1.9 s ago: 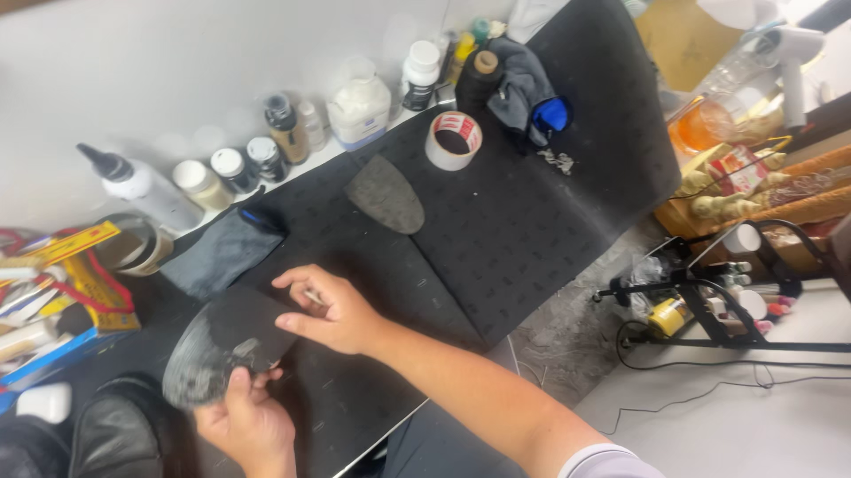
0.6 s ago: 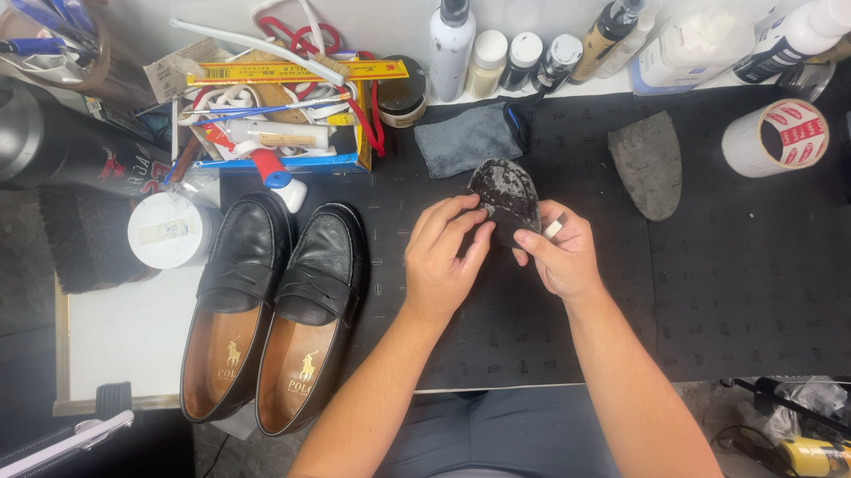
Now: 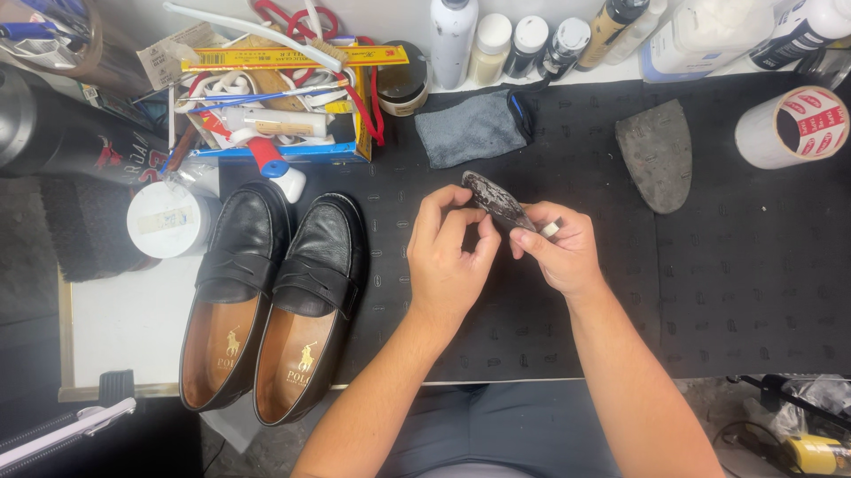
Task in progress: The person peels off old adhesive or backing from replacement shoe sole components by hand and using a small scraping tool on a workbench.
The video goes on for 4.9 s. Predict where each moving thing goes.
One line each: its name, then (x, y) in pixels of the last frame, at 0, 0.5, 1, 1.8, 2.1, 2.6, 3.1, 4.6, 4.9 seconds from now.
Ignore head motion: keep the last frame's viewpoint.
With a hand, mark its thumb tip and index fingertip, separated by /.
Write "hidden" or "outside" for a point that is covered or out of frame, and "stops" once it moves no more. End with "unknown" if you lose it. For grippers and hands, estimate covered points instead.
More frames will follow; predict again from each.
left hand: (486, 221)/(477, 216) (486, 222)/(477, 219) (480, 232)/(475, 227) (487, 221)/(483, 213) (482, 221)/(476, 217) (473, 225)/(470, 208) (488, 225)/(471, 201) (467, 219)/(455, 219) (458, 205)/(458, 204)
right hand: (519, 235)/(512, 220) (519, 236)/(513, 224) (523, 236)/(518, 229) (526, 226)/(517, 214) (526, 228)/(515, 218) (520, 230)/(510, 221) (532, 215)/(525, 210) (509, 226)/(503, 222) (529, 213)/(524, 212)

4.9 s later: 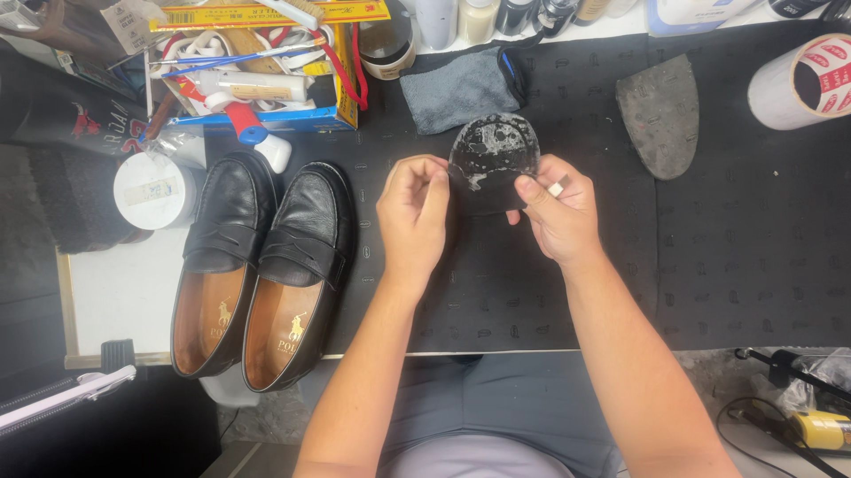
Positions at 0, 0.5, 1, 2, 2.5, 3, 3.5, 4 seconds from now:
black sole piece with grey adhesive residue: (493, 165) (485, 165) (482, 168) (486, 164) (486, 168) (488, 163) (477, 176) (481, 178)
small white scraping tool: (556, 189) (542, 200) (542, 198) (542, 196) (544, 198) (548, 192) (541, 200) (550, 195)
left hand: (446, 172)/(446, 171) (470, 183)/(460, 165) (464, 183)/(455, 177) (462, 182)/(459, 170) (452, 177)/(447, 167) (471, 192)/(454, 168) (446, 196)/(435, 188) (468, 213)/(447, 184)
right hand: (523, 180)/(518, 179) (508, 195)/(503, 186) (507, 196)/(501, 189) (509, 190)/(505, 185) (511, 187)/(504, 184) (518, 182)/(515, 183) (508, 193)/(502, 186) (515, 188)/(507, 172)

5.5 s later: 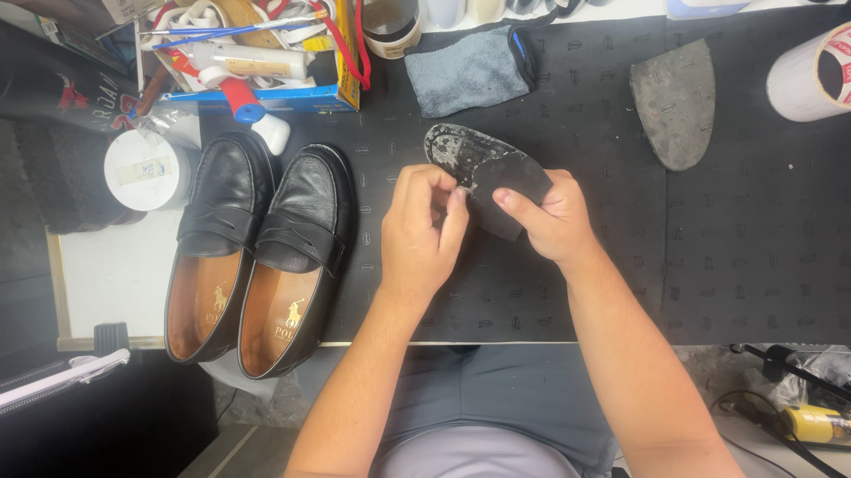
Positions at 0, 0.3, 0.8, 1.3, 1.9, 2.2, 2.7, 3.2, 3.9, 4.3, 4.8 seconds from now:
black sole piece with grey adhesive residue: (489, 175) (494, 176) (492, 179) (495, 188) (494, 181) (490, 182) (514, 172) (514, 175) (501, 184) (496, 194) (474, 204)
left hand: (467, 195)/(448, 183) (487, 195)/(468, 175) (481, 197)/(463, 201) (473, 211)/(460, 207) (498, 206)/(455, 215) (490, 201)/(460, 206) (450, 204)/(445, 222) (425, 168)/(428, 183) (443, 185)/(435, 151) (464, 209)/(455, 174) (456, 210)/(454, 190)
right hand: (500, 195)/(490, 188) (505, 196)/(492, 185) (505, 191)/(492, 182) (507, 191)/(494, 186) (507, 193)/(496, 186) (510, 190)/(494, 182) (545, 167)/(529, 163) (554, 167)/(537, 158) (543, 168)/(539, 167) (552, 155)/(554, 148) (496, 197)/(503, 180)

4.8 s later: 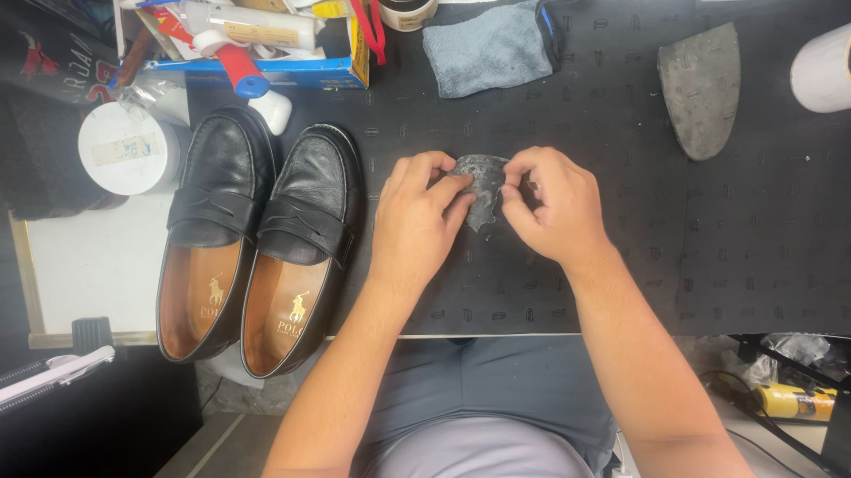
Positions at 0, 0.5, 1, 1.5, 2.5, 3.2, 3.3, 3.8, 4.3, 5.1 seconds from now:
black sole piece with grey adhesive residue: (489, 193) (487, 197) (483, 196) (489, 196) (478, 199) (490, 189) (494, 192) (501, 215) (516, 223) (504, 185)
small white scraping tool: hidden hidden hidden (534, 165) hidden (524, 165) (527, 167) (543, 168) (554, 167) (558, 186)
left hand: (471, 199)/(469, 177) (465, 189)/(461, 172) (454, 208)/(455, 178) (466, 200)/(460, 184) (449, 156)/(439, 142) (459, 179)/(449, 176) (458, 181)/(444, 174) (475, 185)/(463, 176) (492, 216)/(486, 200) (496, 183)/(488, 180)
right hand: (511, 185)/(521, 168) (502, 196)/(512, 180) (510, 206)/(512, 195) (518, 168)/(523, 145) (488, 198)/(489, 151) (491, 192)/(496, 143) (496, 181)/(500, 140) (507, 165)/(510, 133) (506, 165)/(499, 141) (517, 164)/(521, 147)

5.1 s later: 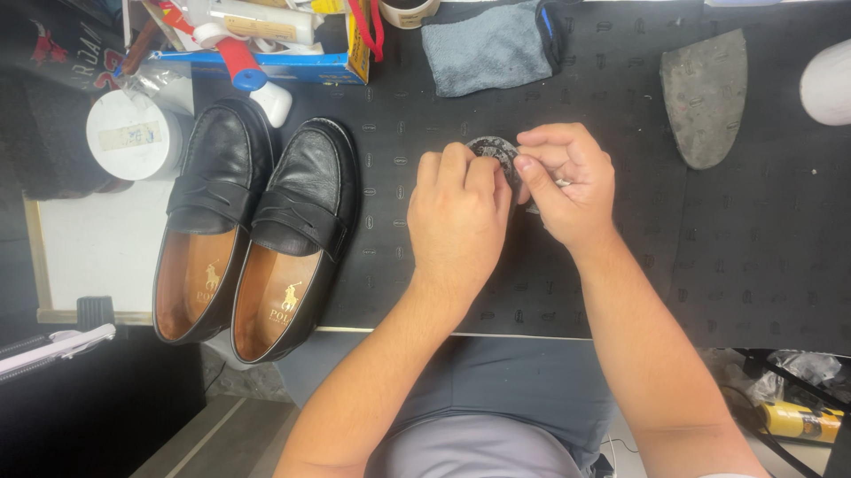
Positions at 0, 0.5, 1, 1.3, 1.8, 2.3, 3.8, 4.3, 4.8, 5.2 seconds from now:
black sole piece with grey adhesive residue: (508, 179) (500, 168) (494, 190) (485, 184) (505, 168) (499, 178) (497, 185) (490, 178) (470, 178) (503, 218)
small white scraping tool: (562, 182) (560, 174) (560, 170) (564, 174) (565, 163) (556, 168) (549, 172) (532, 184) (536, 180) (545, 180)
left hand: (499, 177)/(492, 173) (503, 178)/(484, 174) (488, 176)/(477, 167) (495, 176)/(487, 156) (493, 167)/(495, 157) (490, 185)/(487, 177) (498, 183)/(493, 185) (478, 158)/(480, 164) (435, 128)/(427, 122) (490, 189)/(493, 162)
right hand: (522, 158)/(527, 141) (512, 162)/(518, 137) (508, 158)/(518, 131) (513, 160)/(525, 134) (519, 150)/(517, 156) (513, 159)/(511, 162) (513, 165)/(510, 173) (486, 191)/(489, 189) (493, 178)/(493, 178) (503, 182)/(491, 167)

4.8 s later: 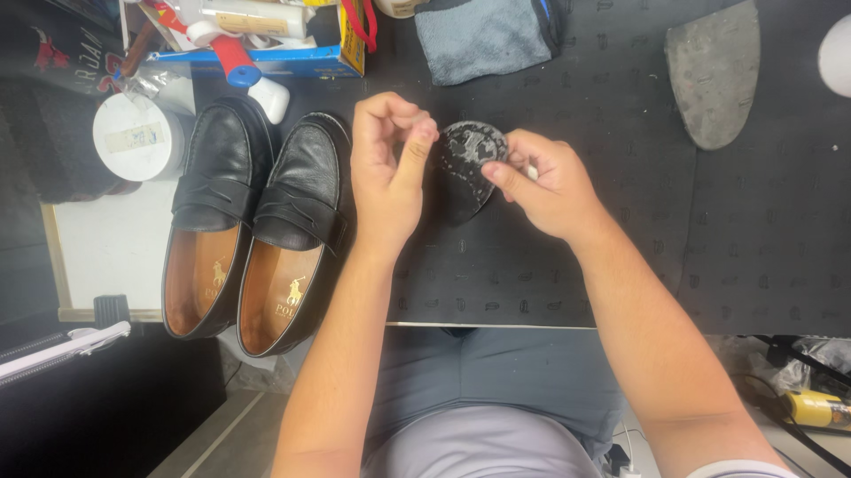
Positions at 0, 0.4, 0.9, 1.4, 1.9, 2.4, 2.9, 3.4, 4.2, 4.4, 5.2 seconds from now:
black sole piece with grey adhesive residue: (464, 170) (496, 210) (499, 216) (493, 218) (480, 194) (492, 186) (498, 194) (473, 180) (496, 174) (504, 168) (452, 150)
small white scraping tool: (531, 170) (540, 170) (535, 171) (527, 180) (538, 170) (537, 170) (533, 170) (535, 166) (539, 159) (544, 155) hidden
left hand: (424, 121)/(417, 115) (480, 180)/(482, 153) (478, 172)/(476, 158) (470, 165)/(457, 154) (464, 164)/(452, 153) (491, 185)/(485, 170) (489, 192)/(484, 178) (484, 222)/(480, 212) (494, 169)/(491, 160) (513, 165)/(508, 163) (464, 184)/(475, 179)
right hand: (486, 170)/(488, 170) (498, 173)/(485, 159) (501, 186)/(488, 175) (492, 196)/(480, 181) (500, 173)/(489, 164) (498, 160)/(493, 175) (495, 159)/(489, 170) (509, 149)/(500, 162) (503, 139)/(490, 154) (508, 137)/(495, 147) (467, 142)/(464, 167)

